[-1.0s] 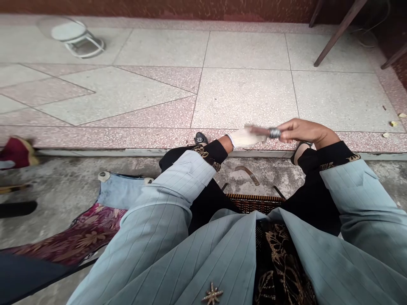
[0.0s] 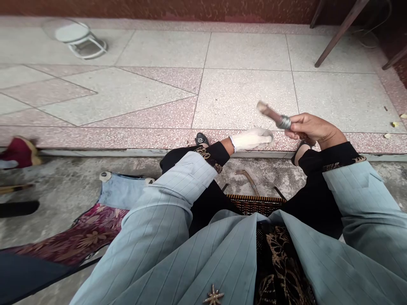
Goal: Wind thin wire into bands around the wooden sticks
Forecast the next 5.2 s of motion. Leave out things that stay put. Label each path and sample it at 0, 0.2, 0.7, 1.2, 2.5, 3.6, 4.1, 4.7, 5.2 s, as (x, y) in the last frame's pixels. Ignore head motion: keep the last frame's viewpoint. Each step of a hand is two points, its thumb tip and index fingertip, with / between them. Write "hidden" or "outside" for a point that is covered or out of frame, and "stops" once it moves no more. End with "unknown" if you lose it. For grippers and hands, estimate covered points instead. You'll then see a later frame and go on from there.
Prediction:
wooden stick with wire band: (289, 125) (290, 116) (287, 126) (283, 130) (284, 127) (284, 150) (282, 112) (281, 148) (289, 108)
curved brown piece of wood: (249, 177) (249, 177) (249, 177) (249, 177) (249, 177) (249, 177) (249, 177) (250, 167) (249, 163)
right hand: (286, 131)/(281, 135) (287, 118)/(288, 122) (280, 130)/(279, 131) (281, 136)/(279, 139) (280, 130)/(280, 133) (280, 153)/(279, 152) (275, 106)/(276, 113) (277, 151)/(276, 153) (283, 107)/(280, 112)

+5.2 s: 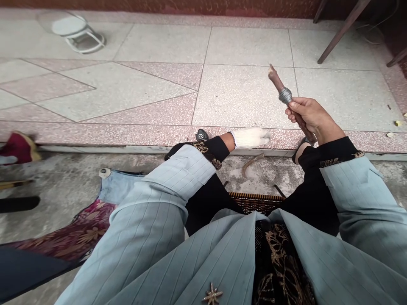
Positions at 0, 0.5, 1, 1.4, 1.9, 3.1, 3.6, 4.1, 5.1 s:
wooden stick with wire band: (291, 105) (284, 146) (292, 107) (292, 126) (288, 116) (285, 129) stops
curved brown piece of wood: (250, 161) (250, 162) (250, 162) (250, 162) (250, 162) (244, 161) (239, 163) (239, 163) hidden
left hand: (267, 141)/(266, 145) (265, 136)/(263, 138) (266, 136)/(264, 139) (266, 141)/(266, 141) (267, 136)/(264, 141) (264, 130)/(260, 138) (268, 147)/(266, 147) (264, 147)/(260, 147) (269, 137)/(266, 141)
right hand: (285, 104)/(282, 109) (281, 149)/(280, 150) (286, 106)/(283, 109) (284, 129)/(283, 128) (289, 120)/(283, 122) (284, 137)/(275, 137) (279, 126)/(278, 126) (285, 130)/(276, 129) (285, 135)/(277, 135)

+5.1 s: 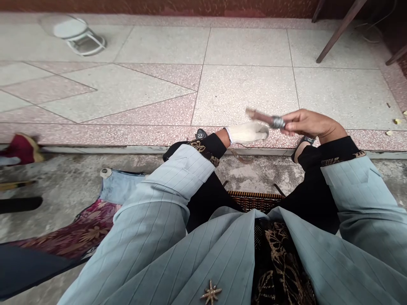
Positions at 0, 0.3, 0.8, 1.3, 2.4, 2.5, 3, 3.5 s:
wooden stick with wire band: (283, 125) (285, 111) (289, 122) (287, 121) (285, 120) (285, 116) (290, 124) (283, 129)
curved brown piece of wood: hidden hidden (253, 162) hidden (243, 166) (244, 166) (243, 169) (242, 170)
left hand: (267, 135)/(264, 139) (267, 141)/(266, 144) (266, 147)/(269, 144) (266, 132)/(264, 135) (270, 131)/(268, 137) (271, 134)/(270, 140) (271, 145)/(271, 150) (266, 127)/(266, 132)
right hand: (283, 132)/(275, 133) (280, 112)/(281, 116) (285, 124)/(283, 124) (286, 126)/(277, 127) (283, 129)/(278, 133) (283, 119)/(280, 123) (285, 126)/(284, 126) (283, 134)/(277, 134)

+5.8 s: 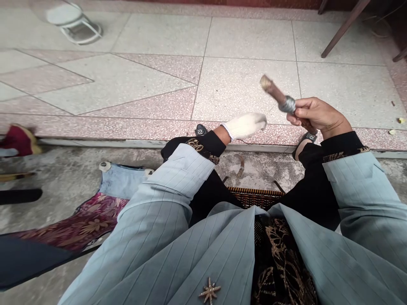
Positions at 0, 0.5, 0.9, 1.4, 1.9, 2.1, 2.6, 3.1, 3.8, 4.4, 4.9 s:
wooden stick with wire band: (292, 108) (290, 125) (283, 143) (299, 97) (292, 136) (285, 130) (286, 114) (283, 130) (286, 143) (293, 100) (287, 113)
curved brown piece of wood: (242, 167) (243, 166) (245, 161) (248, 156) (252, 150) (251, 149) hidden hidden (245, 155) (243, 158) (242, 161)
left hand: (263, 125)/(263, 129) (266, 141)/(265, 143) (263, 132)/(263, 134) (268, 138)/(265, 142) (265, 132)/(263, 134) (262, 124)/(259, 127) (267, 139)/(266, 143) (267, 131)/(265, 135) (265, 139)/(264, 139) (268, 134)/(267, 138) (268, 141)/(270, 144)
right hand: (294, 111)/(286, 115) (280, 130)/(280, 128) (284, 148)/(278, 144) (292, 93)/(292, 100) (285, 143)/(285, 143) (285, 137)/(278, 137) (281, 116)/(279, 115) (283, 136)/(275, 135) (280, 146)/(277, 142) (288, 96)/(285, 103) (281, 115)/(279, 113)

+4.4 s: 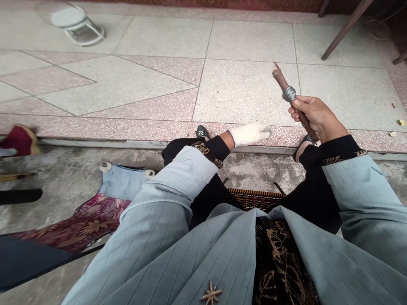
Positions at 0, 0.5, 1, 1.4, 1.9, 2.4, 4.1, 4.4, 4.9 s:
wooden stick with wire band: (295, 103) (289, 115) (285, 122) (295, 104) (286, 143) (292, 106) (284, 150) (291, 108) (288, 133)
left hand: (269, 136)/(268, 140) (269, 143)/(271, 146) (268, 131)/(271, 132) (271, 138)/(271, 142) (260, 120)/(260, 123) (266, 136)/(266, 139) (266, 136)/(265, 138) (272, 137)/(271, 142) unknown
right hand: (289, 98)/(287, 105) (282, 117)/(280, 115) (283, 128)/(278, 129) (290, 106)/(289, 105) (287, 148)/(281, 148) (285, 106)/(285, 107) (282, 151)/(280, 149) (287, 109)/(286, 114) (272, 140)/(274, 137)

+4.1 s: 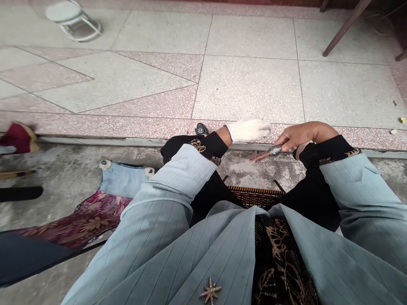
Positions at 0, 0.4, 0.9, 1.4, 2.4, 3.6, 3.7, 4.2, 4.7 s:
wooden stick with wire band: (283, 147) (291, 105) (288, 130) (291, 109) (292, 110) (291, 111) (297, 103) (294, 128) (288, 114)
curved brown piece of wood: hidden hidden hidden (247, 155) (247, 155) (236, 163) (238, 160) stops
right hand: (281, 149)/(280, 147) (287, 106)/(285, 111) (272, 137)/(274, 135) (288, 115)/(284, 118) (289, 118)/(284, 122) (289, 117)/(285, 119) (291, 103)/(291, 108) (285, 133)/(284, 134) (286, 117)/(284, 121)

